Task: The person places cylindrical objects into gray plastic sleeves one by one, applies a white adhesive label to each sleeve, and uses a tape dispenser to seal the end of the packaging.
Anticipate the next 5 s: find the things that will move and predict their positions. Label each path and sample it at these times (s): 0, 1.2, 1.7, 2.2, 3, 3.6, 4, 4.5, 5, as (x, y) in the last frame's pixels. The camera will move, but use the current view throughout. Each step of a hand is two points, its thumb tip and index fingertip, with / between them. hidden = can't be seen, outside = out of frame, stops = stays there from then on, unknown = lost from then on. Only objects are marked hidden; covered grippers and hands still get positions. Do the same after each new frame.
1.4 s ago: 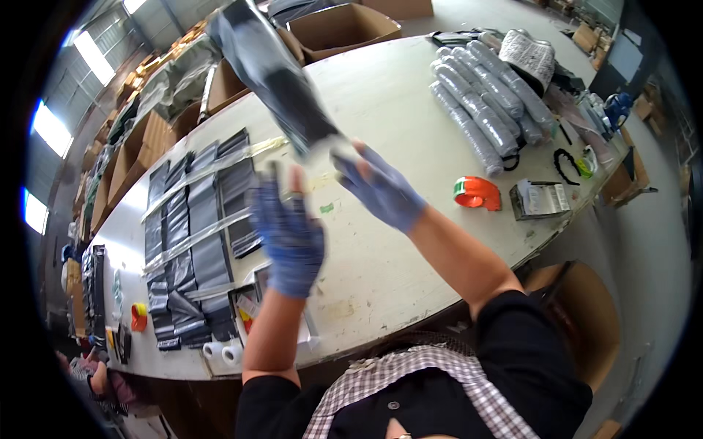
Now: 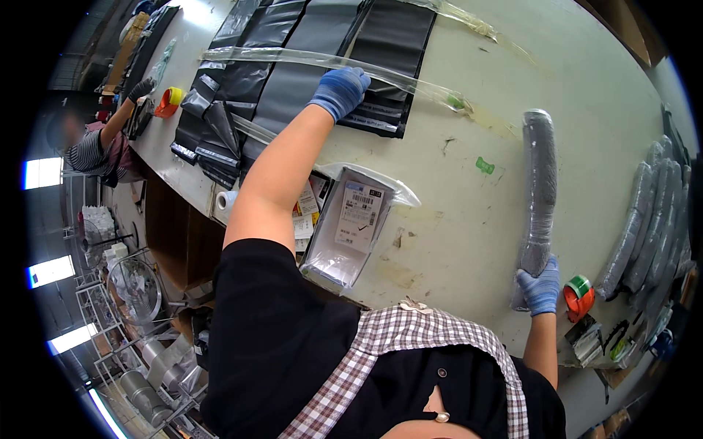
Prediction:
gray film-wrapped roll: (538, 203) (479, 304) (503, 254) (508, 247) (464, 306) (482, 310) (476, 304) (485, 318) (484, 317)
gray plastic sleeve: (387, 64) (537, 212) (547, 128) (532, 102) (509, 212) (531, 204) (503, 201) (517, 214) (520, 233)
small white card: hidden hidden hidden hidden hidden hidden (582, 322) (576, 329) (488, 319)
left hand: (361, 84)/(363, 80) (501, 251)/(514, 251) (485, 219)/(490, 200) (490, 178)/(487, 172) (445, 283)/(449, 251) (485, 260)/(496, 209) (473, 255)/(474, 214) (457, 268)/(488, 253) (475, 277)/(481, 282)
right hand: (526, 271)/(540, 256) (454, 376)/(485, 351) (467, 313)/(512, 287) (486, 276)/(517, 256) (523, 313)/(525, 309) (574, 326)/(583, 327) (581, 327)/(578, 332) (577, 331)/(576, 335) (492, 327)/(497, 329)

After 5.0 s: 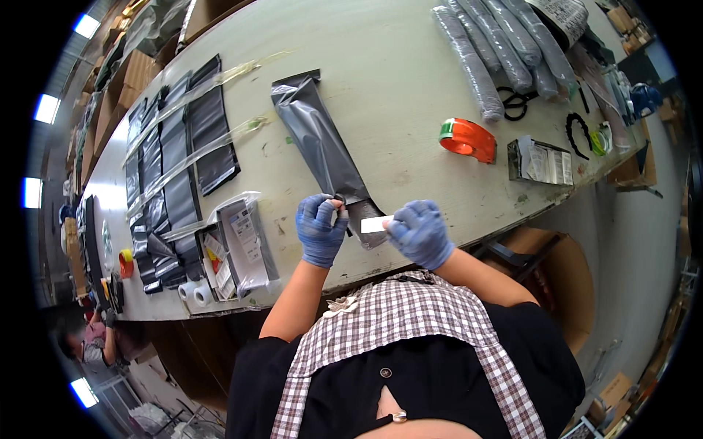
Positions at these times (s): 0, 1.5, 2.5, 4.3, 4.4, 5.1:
gray plastic sleeve: (322, 148) (306, 172) (303, 177) (331, 212) stops
white shipping label: (246, 233) (246, 233) (246, 233) (252, 228) (247, 232) (329, 225)
left hand: (339, 207)/(337, 204) (337, 251)/(334, 249) (338, 251)/(341, 250) (266, 253)/(258, 254) (255, 257)/(246, 261) (319, 276)/(319, 269)
right hand: (391, 227)/(393, 225) (367, 256)/(358, 245) (369, 231)/(359, 230) (396, 247)/(396, 247) (389, 248)/(389, 246) (328, 235)/(331, 211)

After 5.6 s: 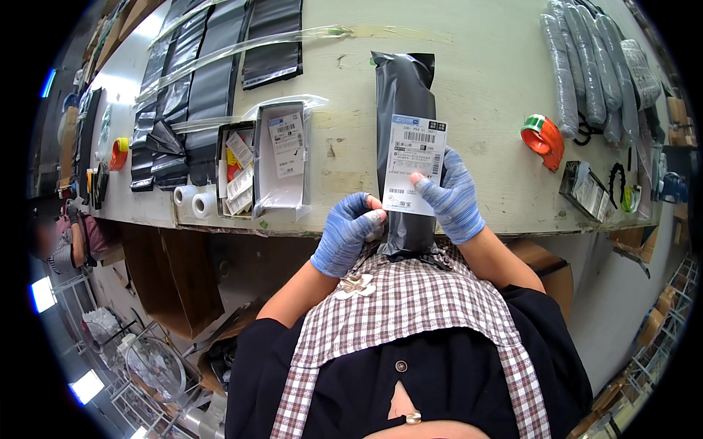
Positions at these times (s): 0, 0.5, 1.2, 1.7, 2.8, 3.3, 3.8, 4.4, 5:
gray plastic sleeve: (406, 151) (406, 151) (406, 151) (406, 151) (390, 133) (400, 130) (428, 168) (426, 172) (400, 167)
white shipping label: (414, 165) (409, 169) (403, 176) (386, 208) (393, 125) (405, 130) (437, 163) (434, 162) (400, 150)
orange tape dispenser: (543, 140) (543, 140) (543, 140) (543, 140) (543, 140) (537, 134) (507, 231) (469, 273) (440, 243)
left hand: (382, 212)/(380, 209) (377, 218)/(377, 214) (379, 221)/(377, 216) (389, 224)/(385, 220) (409, 235)/(406, 193) (419, 214)/(412, 165) (429, 254)/(438, 215) (420, 275)/(416, 275) (394, 245)/(394, 245)

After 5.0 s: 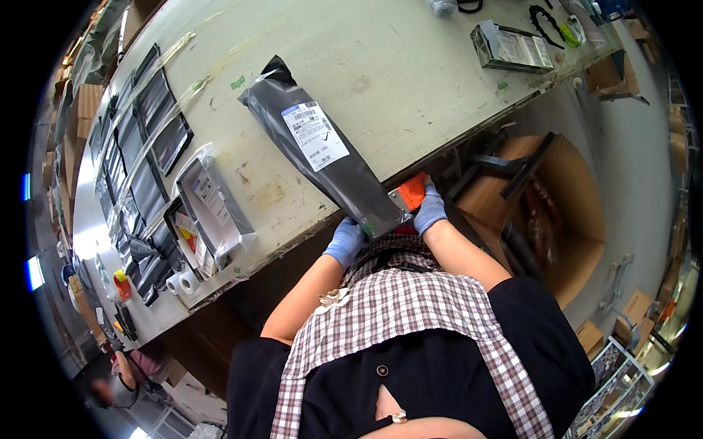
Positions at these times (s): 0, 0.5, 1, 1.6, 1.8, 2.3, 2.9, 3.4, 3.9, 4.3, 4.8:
gray plastic sleeve: (320, 149) (345, 135) (359, 146) (323, 153) (294, 134) hidden hidden hidden hidden hidden hidden
white shipping label: (314, 135) (334, 115) (350, 127) (335, 147) (348, 153) hidden hidden hidden hidden hidden hidden
orange tape dispenser: (410, 194) (410, 199) (494, 120) (415, 50) stops
gray film-wrapped roll: (442, 5) (442, 5) (442, 5) (442, 5) (442, 5) (442, 5) outside (308, 36) (368, 85) (406, 162) (413, 158)
gray plastic sleeve: (161, 112) (161, 112) (161, 112) (161, 112) (161, 112) (161, 112) (158, 107) (114, 130) (305, 30) (323, 32) (327, 28)
left hand: (361, 221)/(363, 221) (397, 176)/(414, 144) (419, 172)/(425, 145) (406, 190)/(406, 169) (397, 216)/(426, 197) (173, 140)/(149, 128) (177, 151)/(171, 142) (80, 142)/(81, 139) (285, 92)/(279, 87) (333, 93)/(328, 88) (337, 91)/(333, 83)
right hand: (426, 174)/(418, 174) (434, 179)/(416, 175) (460, 146)/(478, 111) (412, 196)/(424, 144) (411, 245)/(398, 219) outside outside (346, 76)/(340, 59) (432, 185)/(421, 133) (458, 229)/(459, 191) (464, 227)/(469, 185)

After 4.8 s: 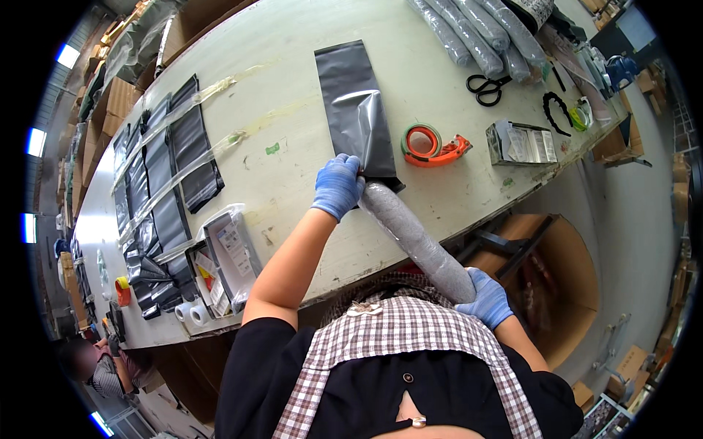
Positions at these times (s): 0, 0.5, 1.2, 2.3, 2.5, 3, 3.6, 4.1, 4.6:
gray film-wrapped roll: (418, 241) (403, 210) (357, 230) (358, 226) (357, 226) (363, 223) hidden hidden hidden
gray plastic sleeve: (356, 115) (343, 107) (328, 126) (303, 134) (306, 137) (313, 146) (301, 167) (316, 175) (312, 178)
small white card: hidden hidden (514, 142) (346, 191) (356, 196) hidden hidden hidden hidden
left hand: (359, 177)/(356, 170) (354, 173)/(341, 165) (351, 204)/(331, 198) (337, 197)/(332, 194) (334, 201)/(329, 198) (345, 223)/(343, 220) (323, 253)/(328, 254) (344, 264)/(349, 264) (349, 268)/(354, 264)
right hand: (456, 306)/(465, 270) (433, 283)/(448, 246) (514, 147)/(524, 142) (356, 227)/(351, 195) (360, 243)/(355, 206) (375, 256)/(370, 244) (351, 224)/(361, 210) (388, 237)/(394, 231) (356, 246)/(360, 243)

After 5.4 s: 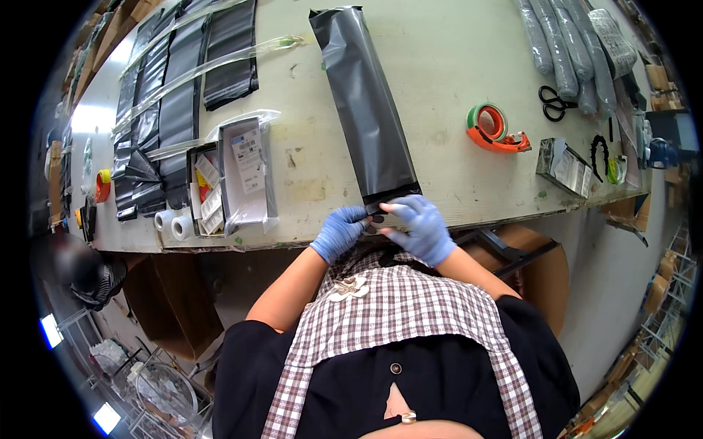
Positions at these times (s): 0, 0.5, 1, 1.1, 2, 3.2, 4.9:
gray plastic sleeve: (366, 108) (366, 110) (365, 108) (369, 108) (366, 125) (363, 159) (363, 159)
white shipping label: (248, 160) (248, 160) (248, 160) (248, 160) (248, 160) (248, 160) (234, 166)
left hand: (370, 215)/(375, 215) (359, 230)/(365, 224) (380, 186)/(394, 183) (382, 190)/(394, 186) (375, 218)/(378, 208) (304, 228)/(302, 220) (226, 188)/(222, 186)
right hand: (389, 226)/(391, 207) (483, 230)/(482, 223) (473, 192)/(468, 190) (488, 215)/(481, 220) (414, 207)/(418, 203) (469, 242)/(460, 236) (520, 230)/(506, 222)

